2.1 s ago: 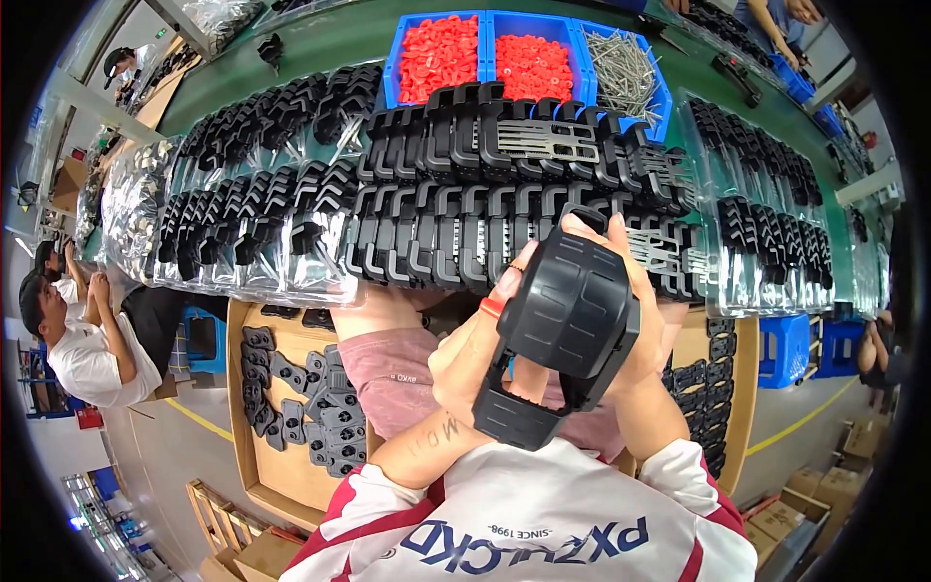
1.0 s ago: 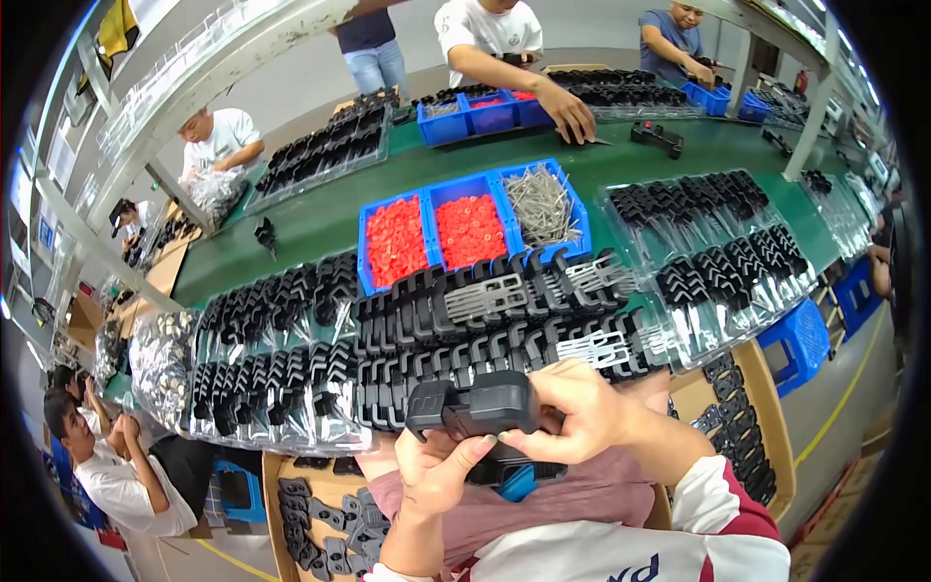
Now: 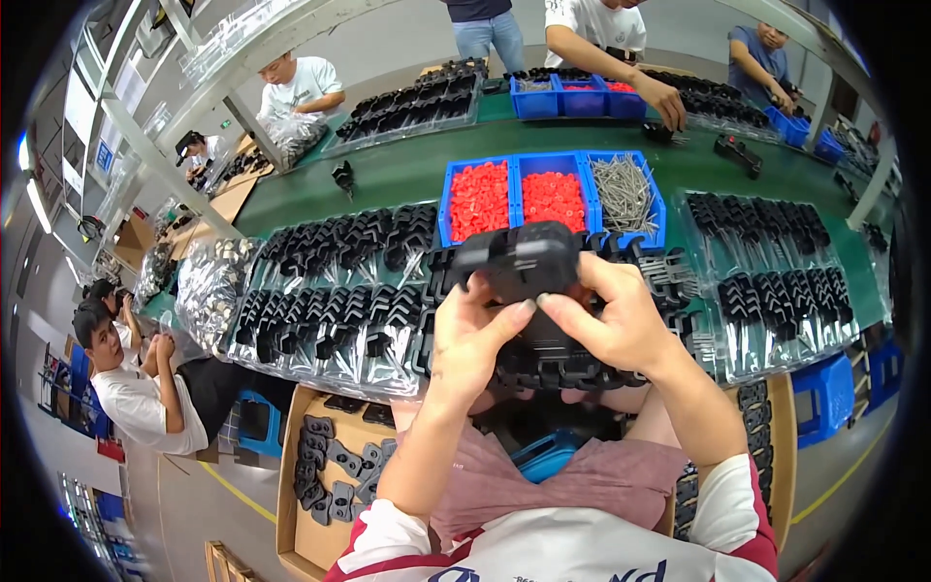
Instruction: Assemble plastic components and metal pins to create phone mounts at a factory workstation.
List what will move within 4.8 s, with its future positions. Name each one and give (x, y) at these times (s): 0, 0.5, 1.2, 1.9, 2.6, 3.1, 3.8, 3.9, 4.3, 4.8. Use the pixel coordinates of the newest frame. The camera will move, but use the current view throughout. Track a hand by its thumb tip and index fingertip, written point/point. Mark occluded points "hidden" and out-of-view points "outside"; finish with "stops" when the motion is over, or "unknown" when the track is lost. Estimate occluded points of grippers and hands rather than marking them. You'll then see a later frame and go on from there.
assembled black phone mount with red button: (527, 288) (556, 358) (471, 270) (452, 347) (375, 388) (365, 405) (344, 399) (326, 395) (363, 397) (380, 368)
left hand: (534, 309)/(522, 270) (568, 368)/(538, 320) (486, 281)/(435, 234) (500, 369)/(460, 259) (402, 390)/(321, 325) (366, 404)/(283, 361) (327, 395)/(266, 344) (304, 393)/(248, 341) (361, 405)/(284, 348) (360, 402)/(319, 297)
right hand: (554, 305)/(555, 278) (527, 379)/(557, 327) (462, 262)/(473, 237) (466, 301)/(444, 239) (458, 420)/(464, 282) (452, 504)/(465, 353) (437, 511)/(476, 345) (447, 513)/(490, 349) (406, 493)/(441, 345) (489, 491)/(549, 373)

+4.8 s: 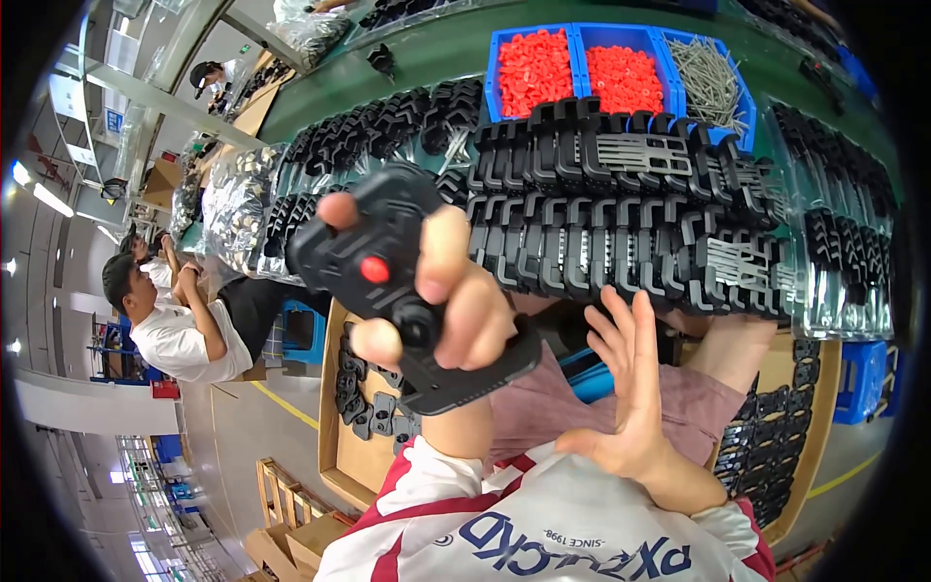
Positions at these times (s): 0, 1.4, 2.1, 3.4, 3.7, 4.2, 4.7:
assembled black phone mount with red button: (407, 291) (491, 372) (483, 365) (559, 307) (556, 349) (523, 387) (519, 371)
left hand: (379, 343)/(314, 193) (510, 382)/(382, 323) (549, 381)/(413, 327) (532, 327)/(424, 242) (543, 361)/(418, 295) (522, 407)/(373, 365) (546, 392)/(378, 367)
right hand: (544, 442)/(632, 294) (535, 496)/(601, 318) (570, 506)/(640, 316) (626, 428)/(637, 298) (550, 396)/(581, 292) (551, 484)/(606, 313) (557, 530)/(611, 307)

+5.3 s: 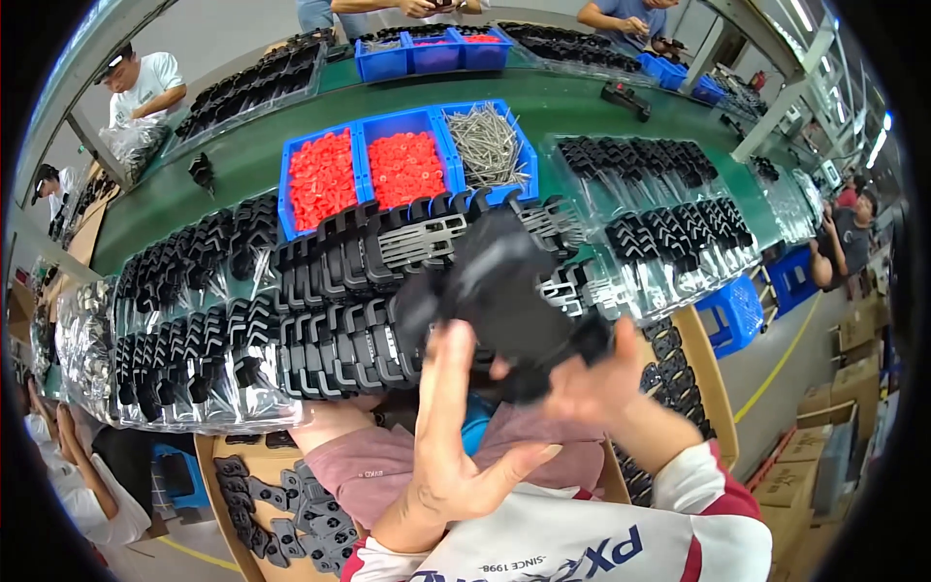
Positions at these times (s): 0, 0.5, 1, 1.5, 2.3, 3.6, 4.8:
assembled black phone mount with red button: (502, 303) (545, 109) (562, 95) stops
black plastic mount base plate: hidden hidden hidden hidden (262, 483) (456, 466) (343, 425)
red plastic button: hidden hidden (346, 151) (347, 250) (388, 495) hidden (332, 407)
left hand: (543, 432)/(472, 320) (532, 470)/(529, 426) (450, 433)/(441, 401) (259, 462)/(262, 459) (258, 487)/(255, 492) (469, 471)/(454, 432) (359, 443)/(336, 396)
right hand: (633, 330)/(529, 313) (557, 96)/(567, 91) (349, 155)/(354, 147) (337, 129)/(347, 131) (402, 506)/(383, 500) (458, 452)/(463, 452) (673, 245)/(664, 209)

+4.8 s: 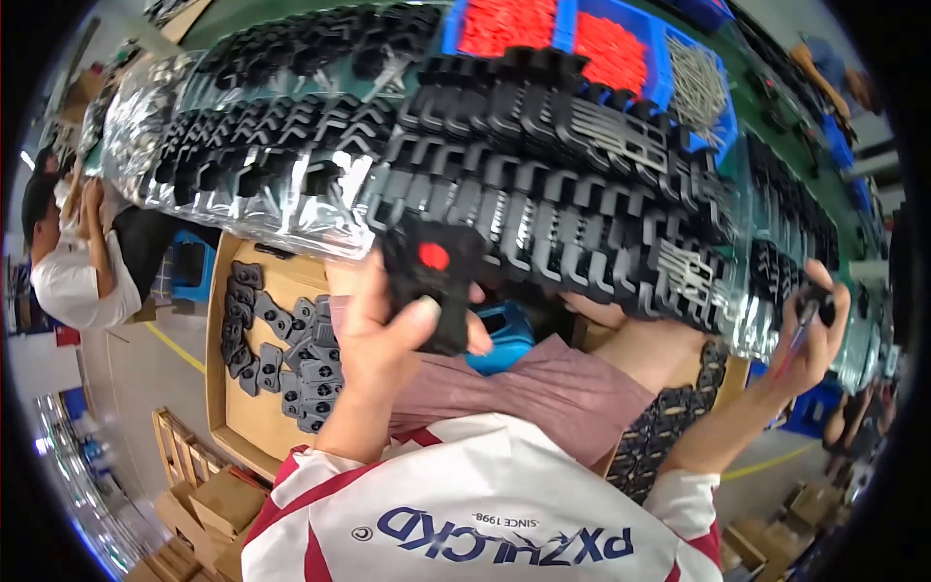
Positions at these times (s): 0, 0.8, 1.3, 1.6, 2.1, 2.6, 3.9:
black plastic mount base plate: (433, 284) (511, 300) (503, 325) (273, 216) (273, 212) (439, 321) (565, 312)
red plastic button: (432, 256) (523, 271) (516, 312) (256, 188) (251, 180) (453, 309) (593, 278)
black corner clamp arm with metal strip: (812, 308) (578, 262) (569, 305) (271, 157) (261, 148) (509, 335) (638, 303)
black corner clamp arm with metal strip: hidden hidden hidden hidden hidden (570, 280) (589, 232)
left hand: (443, 316)/(442, 245) (501, 308)/(513, 257) (508, 335)/(503, 285) (273, 213)/(275, 196) (264, 197)/(264, 168) (467, 308)/(473, 229) (562, 323)/(569, 283)
right hand: (817, 319)/(826, 282) (584, 285)/(596, 224) (584, 357)/(554, 222) (544, 341)/(538, 207) (501, 390)/(473, 304) (570, 318)/(581, 239) (618, 260)/(600, 197)

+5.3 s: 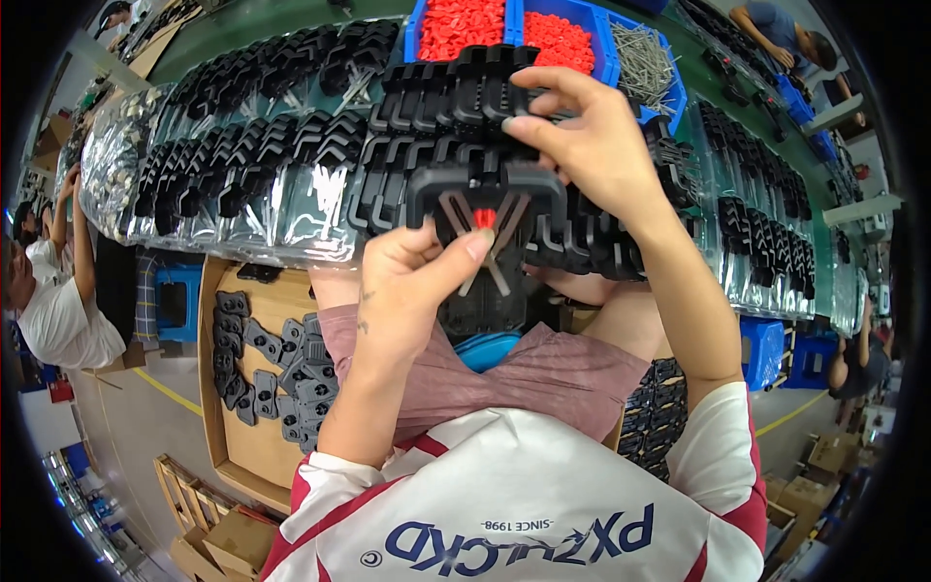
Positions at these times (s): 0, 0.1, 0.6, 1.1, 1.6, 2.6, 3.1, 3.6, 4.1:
black plastic mount base plate: (484, 265) (485, 252) (489, 189) (502, 197) (501, 189) (510, 277) (448, 285) (471, 275) (497, 268)
red plastic button: (484, 218) (486, 205) (483, 129) (492, 130) (501, 132) (508, 223) (432, 233) (459, 224) (494, 213)
black corner clamp arm with metal strip: (529, 192) (529, 174) (525, 83) (536, 78) (552, 81) (564, 180) (476, 183) (505, 171) (539, 160)
black corner clamp arm with metal strip: (441, 192) (440, 176) (434, 93) (447, 86) (440, 93) (439, 192) (365, 205) (399, 196) (437, 178)
black bottom clamp with slotted metal plate: (521, 90) (525, 88) (598, 205) (517, 252) (516, 244) (526, 331) (467, 336) (484, 327) (515, 319)
small red plastic gear: hidden hidden hidden hidden hidden hidden hidden (569, 33) (562, 230)
left hand: (481, 252)/(488, 239) (480, 228)/(487, 218) (472, 159)/(483, 170) (478, 152)/(497, 166) (500, 199)/(497, 157) (496, 324)/(378, 181) (435, 337)/(328, 214) (451, 311)/(338, 207) (484, 315)/(385, 194)
right hand: (529, 130)/(525, 97) (547, 116)/(543, 85) (626, 282)/(640, 237) (565, 303)/(556, 298) (567, 300)/(555, 295) (520, 300)/(523, 184) (572, 29)/(564, 25) (579, 34)/(577, 29) (571, 244)/(553, 222)

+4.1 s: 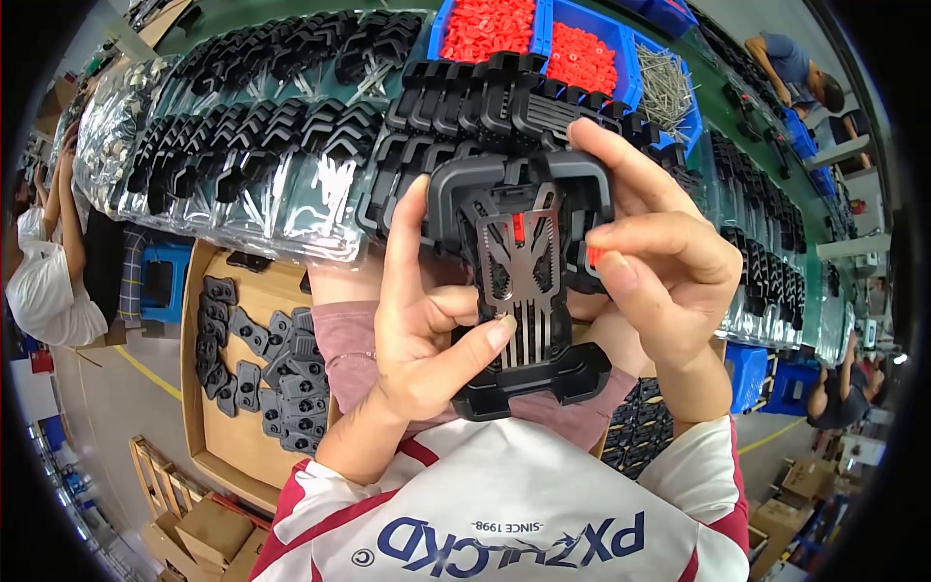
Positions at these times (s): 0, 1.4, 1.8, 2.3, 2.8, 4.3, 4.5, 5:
black plastic mount base plate: (516, 284) (551, 295) (552, 294) (552, 293) (553, 293) (521, 320) (497, 316) (486, 290)
red plastic button: (518, 227) (561, 240) (563, 238) (561, 238) (562, 238) (527, 274) (496, 267) (483, 238)
black corner clamp arm with metal strip: (570, 178) (595, 193) hidden hidden hidden (588, 237) (550, 226) (534, 186)
black corner clamp arm with metal strip: (463, 183) (518, 193) (519, 191) (519, 190) (520, 190) (472, 234) (438, 230) (424, 196)
black bottom clamp with slotted metal plate: (529, 338) (551, 355) (551, 354) (548, 354) (548, 354) (524, 375) (506, 369) (500, 347)
small red plastic gear: (595, 256) (538, 299) (539, 298) (538, 297) (536, 298) (502, 329) (478, 324) (469, 294)
left hand: (499, 331)/(404, 194) (529, 338)/(456, 187) (532, 335)/(456, 185) (529, 337)/(464, 191) (528, 339)/(461, 190) (490, 364)/(409, 217) (477, 363)/(389, 226) (470, 337)/(381, 209)
right hand: (600, 270)/(589, 248) (550, 307)/(560, 289) (549, 302)/(556, 286) (544, 299)/(558, 284) (542, 299)/(556, 280) (583, 53)/(581, 46) (578, 58)/(577, 52) (590, 43)/(591, 37)

